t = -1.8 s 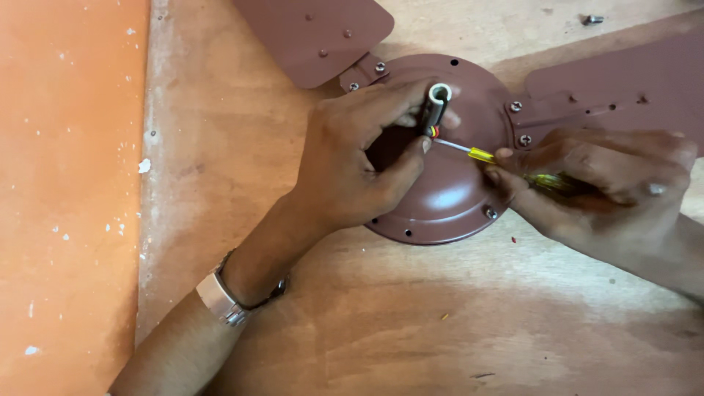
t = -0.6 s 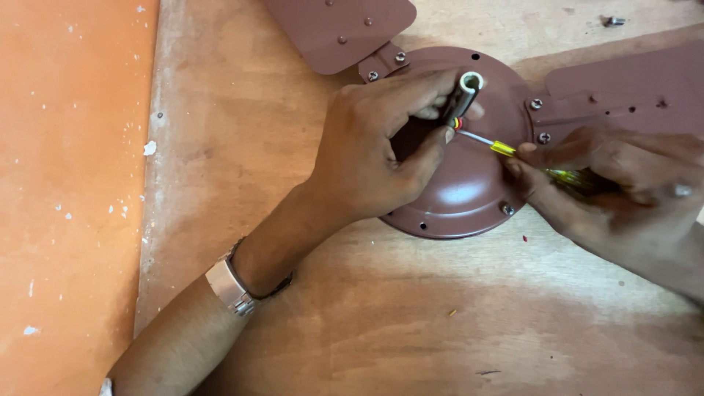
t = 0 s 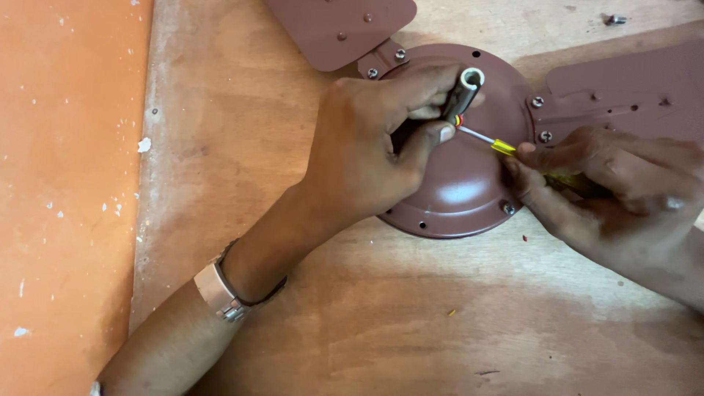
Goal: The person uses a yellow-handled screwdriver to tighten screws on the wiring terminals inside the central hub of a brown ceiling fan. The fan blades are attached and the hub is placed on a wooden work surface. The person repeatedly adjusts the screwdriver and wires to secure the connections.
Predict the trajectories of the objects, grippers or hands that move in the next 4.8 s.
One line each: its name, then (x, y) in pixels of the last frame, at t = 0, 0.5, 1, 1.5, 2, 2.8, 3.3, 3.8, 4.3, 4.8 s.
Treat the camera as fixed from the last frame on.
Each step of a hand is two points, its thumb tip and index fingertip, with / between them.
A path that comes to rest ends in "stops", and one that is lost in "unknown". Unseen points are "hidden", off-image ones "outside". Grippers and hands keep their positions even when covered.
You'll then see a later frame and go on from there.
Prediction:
left hand: (441, 126)/(464, 75) (449, 120)/(466, 73) (446, 121)/(464, 87) (438, 118)/(461, 91) (447, 123)/(457, 86) (444, 126)/(458, 81) (443, 124)/(453, 88) (438, 127)/(453, 82) (439, 119)/(452, 92) (441, 114)/(455, 82)
right hand: (515, 167)/(533, 154) (522, 166)/(533, 154) (511, 162)/(532, 155) (507, 169)/(520, 155) (522, 159)/(531, 147) (523, 160)/(533, 153) (527, 161)/(535, 149) (514, 164)/(524, 149) (506, 167)/(517, 147) (514, 149)/(525, 135)

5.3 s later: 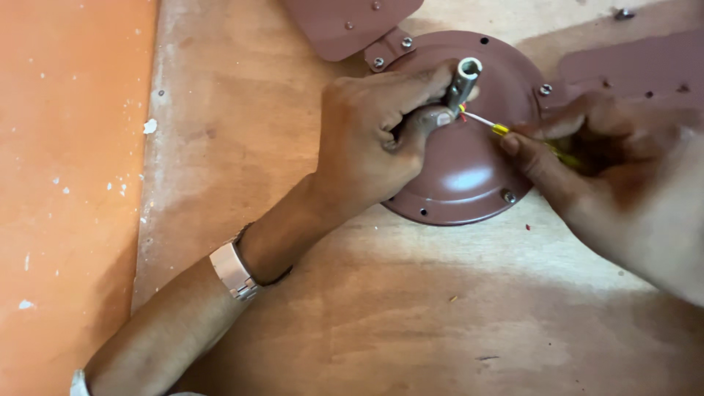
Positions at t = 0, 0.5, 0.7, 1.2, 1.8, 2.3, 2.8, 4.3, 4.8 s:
yellow-handled screwdriver: (525, 141) (521, 148) (524, 148) (527, 140) (532, 145) (529, 158) (543, 152) (548, 139) (539, 139)
left hand: (444, 105)/(461, 72) (451, 106)/(467, 62) (446, 107)/(466, 65) (443, 99)/(473, 56) (472, 94)/(471, 63) (454, 103)/(471, 57) (451, 105)/(456, 55) (449, 107)/(458, 46) (450, 111)/(459, 51)
right hand: (519, 138)/(526, 130) (508, 143)/(525, 151) (508, 150)/(529, 143) (520, 130)/(530, 137) (522, 144)/(539, 139) (528, 170)/(547, 164) (531, 165)/(544, 139) (549, 147)/(552, 135) (523, 150)/(620, 96)

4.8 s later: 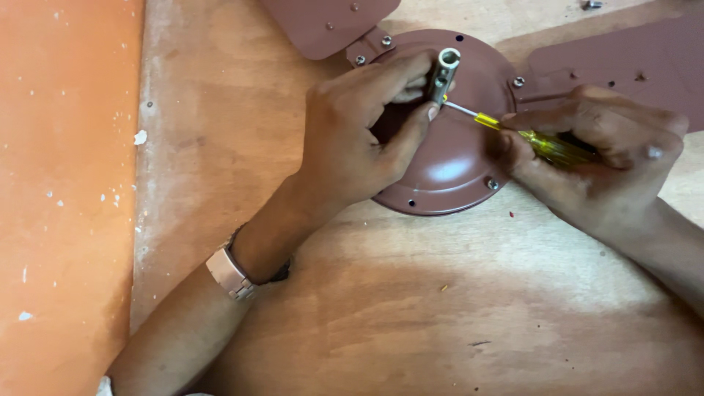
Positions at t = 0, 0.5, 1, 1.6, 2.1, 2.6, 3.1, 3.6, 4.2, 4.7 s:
right hand: (503, 143)/(586, 86) (530, 144)/(533, 125) (519, 139)/(535, 121) (510, 141)/(529, 119) (510, 142)/(536, 119) (507, 140)/(526, 121) (511, 137)/(529, 119) (531, 150)/(533, 118) (515, 140)/(525, 119) (503, 136)/(527, 120)

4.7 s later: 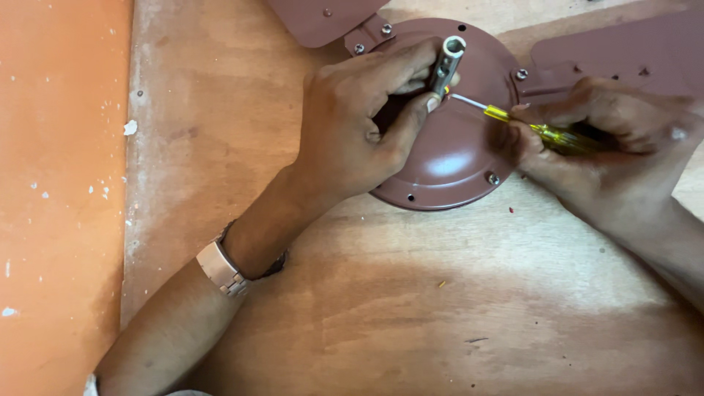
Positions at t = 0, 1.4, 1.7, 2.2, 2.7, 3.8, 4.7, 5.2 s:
left hand: (430, 95)/(436, 46) (435, 96)/(439, 51) (430, 100)/(437, 48) (447, 101)/(441, 44) (446, 100)/(451, 45) (447, 105)/(452, 52) (448, 101)/(451, 54) (452, 100)/(457, 70)
right hand: (509, 132)/(533, 117) (510, 136)/(533, 119) (518, 150)/(548, 105) (512, 141)/(529, 123) (508, 140)/(545, 114) (510, 142)/(538, 114) (506, 144)/(541, 106) (513, 135)/(538, 113)

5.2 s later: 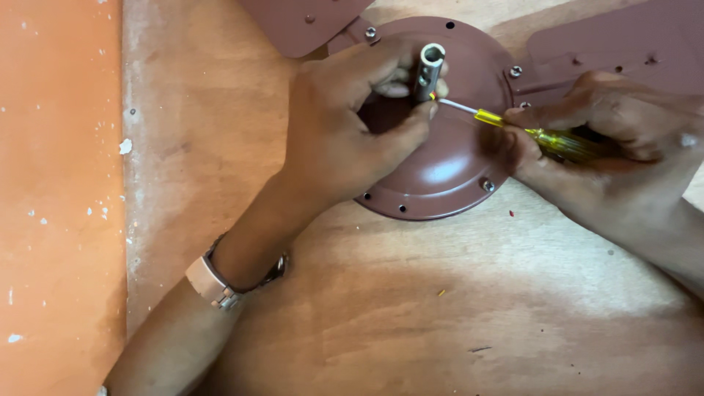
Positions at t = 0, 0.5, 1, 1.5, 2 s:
yellow-handled screwdriver: (516, 129) (517, 128) (512, 129) (501, 133) (509, 143)
left hand: (430, 103)/(432, 72) (422, 102)/(430, 65) (419, 101)/(432, 55) (414, 96)/(429, 64) (415, 106)/(429, 78)
right hand: (495, 136)/(522, 111) (497, 143)/(527, 115) (503, 141)/(567, 95) (487, 134)/(505, 114) (496, 135)/(506, 121)

